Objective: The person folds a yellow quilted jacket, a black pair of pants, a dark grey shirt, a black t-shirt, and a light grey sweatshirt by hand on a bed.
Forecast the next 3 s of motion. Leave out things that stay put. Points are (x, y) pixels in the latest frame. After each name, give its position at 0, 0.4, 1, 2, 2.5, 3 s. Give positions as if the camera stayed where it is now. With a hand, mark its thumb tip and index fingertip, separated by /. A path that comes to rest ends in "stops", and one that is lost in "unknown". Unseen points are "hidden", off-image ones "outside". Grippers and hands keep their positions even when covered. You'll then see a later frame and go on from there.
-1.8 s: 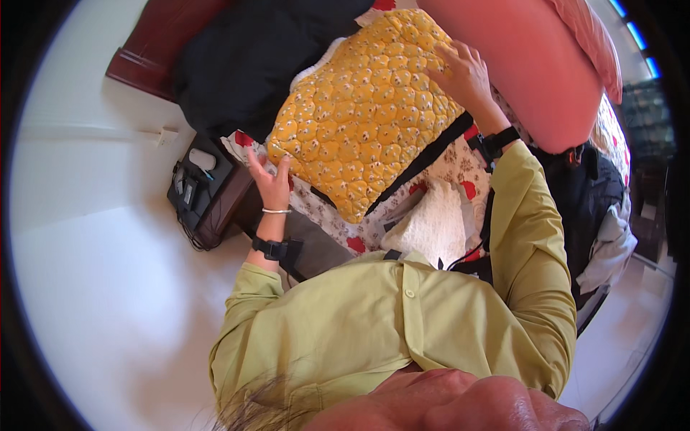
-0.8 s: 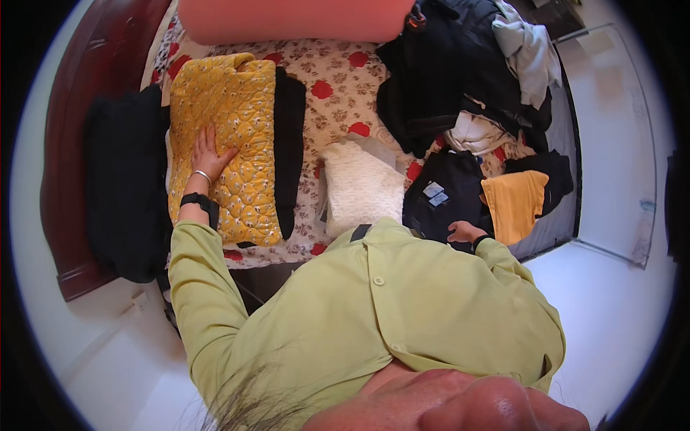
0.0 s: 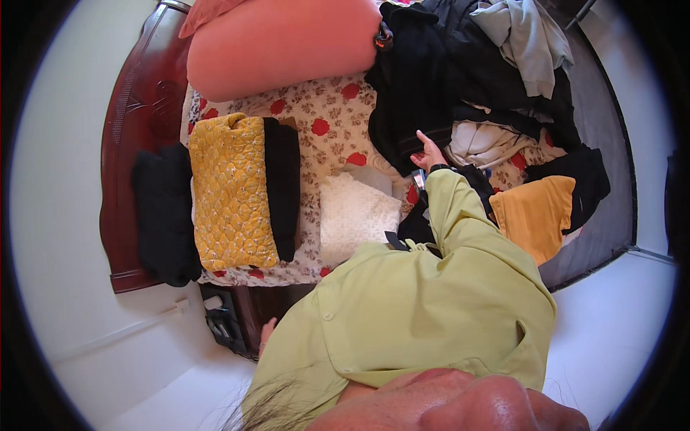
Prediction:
black pants: (412, 108) (414, 104) (496, 118) (315, 162) (315, 174) (351, 169)
left hand: (281, 325)/(273, 316) (288, 318)/(281, 310) (303, 286)/(299, 276) (233, 99)/(223, 73) (208, 120)/(202, 90) unknown
right hand: (415, 132)/(415, 143) (438, 120)/(435, 123) (561, 74)/(555, 69) (428, 243)/(469, 136) (566, 96)/(574, 55) unknown

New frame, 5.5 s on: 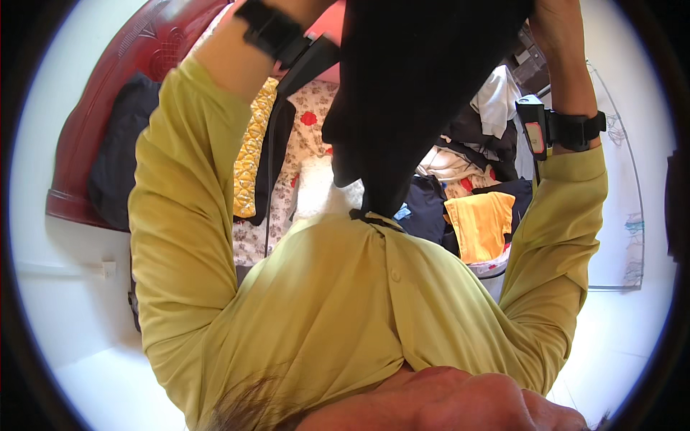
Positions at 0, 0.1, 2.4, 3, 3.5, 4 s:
black pants: (415, 70) (407, 64) (455, 111) (504, 96) (476, 104) (394, 173)
left hand: outside outside (393, 132)/(396, 112) (419, 190)/(425, 150) (381, 139)/(387, 134) (305, 217)/(308, 215)

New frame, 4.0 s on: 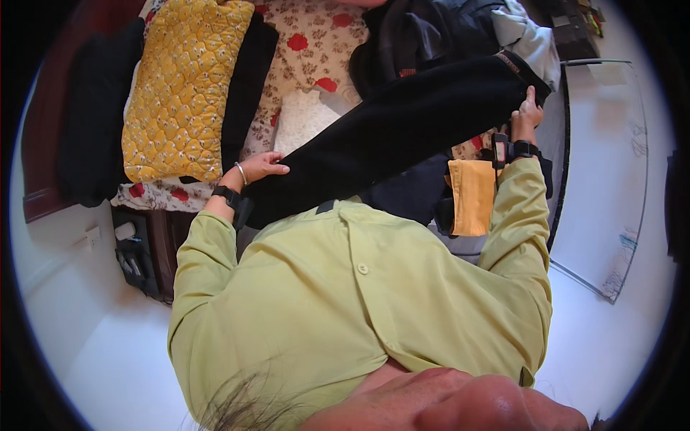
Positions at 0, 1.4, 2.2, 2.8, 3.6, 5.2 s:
black pants: (399, 129) (367, 132) (362, 122) (364, 158) (378, 145) (403, 130)
left hand: (286, 170)/(290, 164) (273, 117)/(294, 118) (268, 82)/(300, 91) (337, 138)/(343, 147) (339, 153)/(335, 151) (379, 117)/(383, 126)
right hand: (531, 87)/(528, 98) (333, 187)/(325, 149) (363, 139)/(354, 130) (357, 188)/(353, 173) (368, 171)/(368, 172) (435, 110)/(428, 106)

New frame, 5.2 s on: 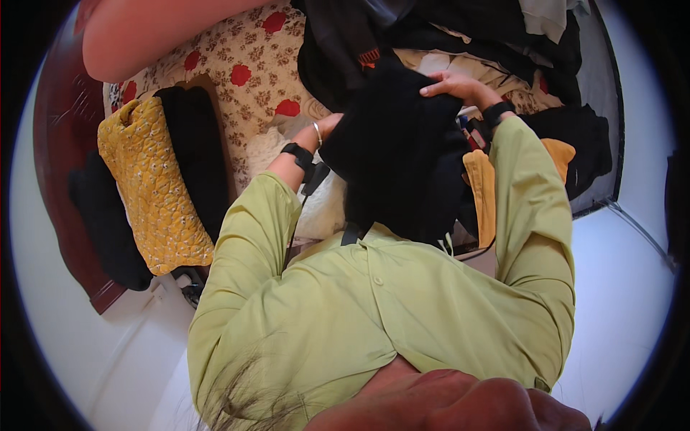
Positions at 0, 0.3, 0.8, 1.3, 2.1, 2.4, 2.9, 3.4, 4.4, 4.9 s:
black pants: (390, 135) (391, 129) (410, 138) (403, 138) (371, 149) (336, 164) (305, 178) (291, 186) (285, 202) (324, 176)
folded plain orange-yellow garment: (523, 178) (523, 178) (523, 178) (523, 178) (523, 178) (508, 187) (509, 186) (565, 186) (630, 148) (589, 151)
left hand: (356, 128)/(368, 133) (347, 105)/(357, 110) (382, 116)/(356, 101) (381, 110)/(381, 118) (331, 153)/(341, 138) (301, 173)/(309, 159) (273, 190)/(282, 176) (261, 197)/(271, 182) (258, 212)/(268, 205) (285, 183)/(293, 174)
right hand: (423, 96)/(416, 90) (417, 91)/(415, 79) (441, 107)/(458, 98) (423, 114)/(427, 110) (496, 173)/(502, 131) (511, 178)/(509, 158) (514, 170)/(511, 143) (585, 205)/(587, 193) (635, 172)/(640, 163) (586, 173)/(581, 174)

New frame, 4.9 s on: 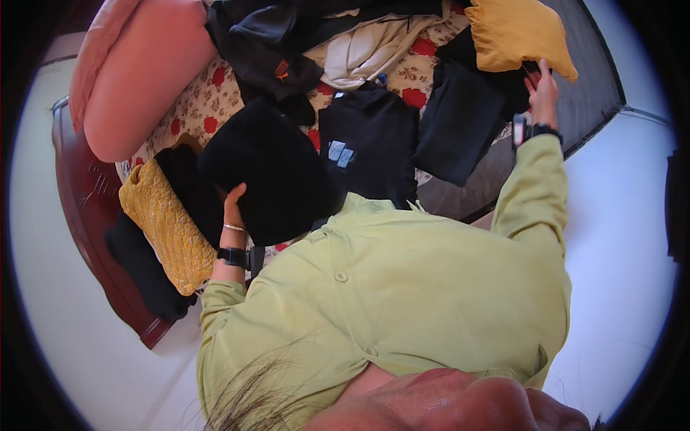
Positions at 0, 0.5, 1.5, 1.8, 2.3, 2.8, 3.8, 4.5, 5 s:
black pants: (270, 170) (453, 113) (453, 117) (435, 120) (415, 178) stops
dark grey garment with red Puma logo: (267, 41) (267, 41) (267, 41) (267, 41) (267, 41) (267, 41) (264, 14) (179, 225) (158, 204)
left hand: (241, 184)/(251, 178) (407, 95)/(415, 102) (434, 134)/(425, 128) (427, 132)/(416, 122) (305, 152)/(304, 149) (282, 222)/(282, 217) (277, 229)/(276, 222) (186, 214)/(135, 193) (80, 254)/(74, 248)
right hand: (538, 62)/(537, 67) (491, 163)/(513, 128) (498, 131)/(511, 117) (494, 123)/(505, 96) (471, 135)/(461, 103) (321, 103)/(318, 87) outside unknown

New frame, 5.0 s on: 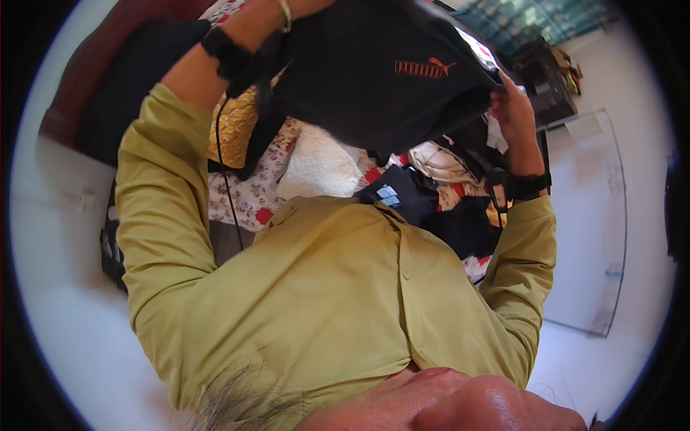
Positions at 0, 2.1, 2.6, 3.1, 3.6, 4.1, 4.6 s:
dark grey garment with red Puma logo: (383, 81) (400, 107) (375, 123) (348, 116) (319, 75) (327, 92) (344, 123)
left hand: outside outside (408, 53)/(425, 32) (349, 35)/(406, 8) outside (336, 18)/(397, 24) (358, 40)/(430, 67)
right hand: (501, 76)/(496, 78) (525, 118)/(529, 86) (414, 67)/(425, 57) (384, 116)/(387, 96) (345, 175)/(336, 161) (358, 163)/(362, 153) (376, 167)/(373, 158)

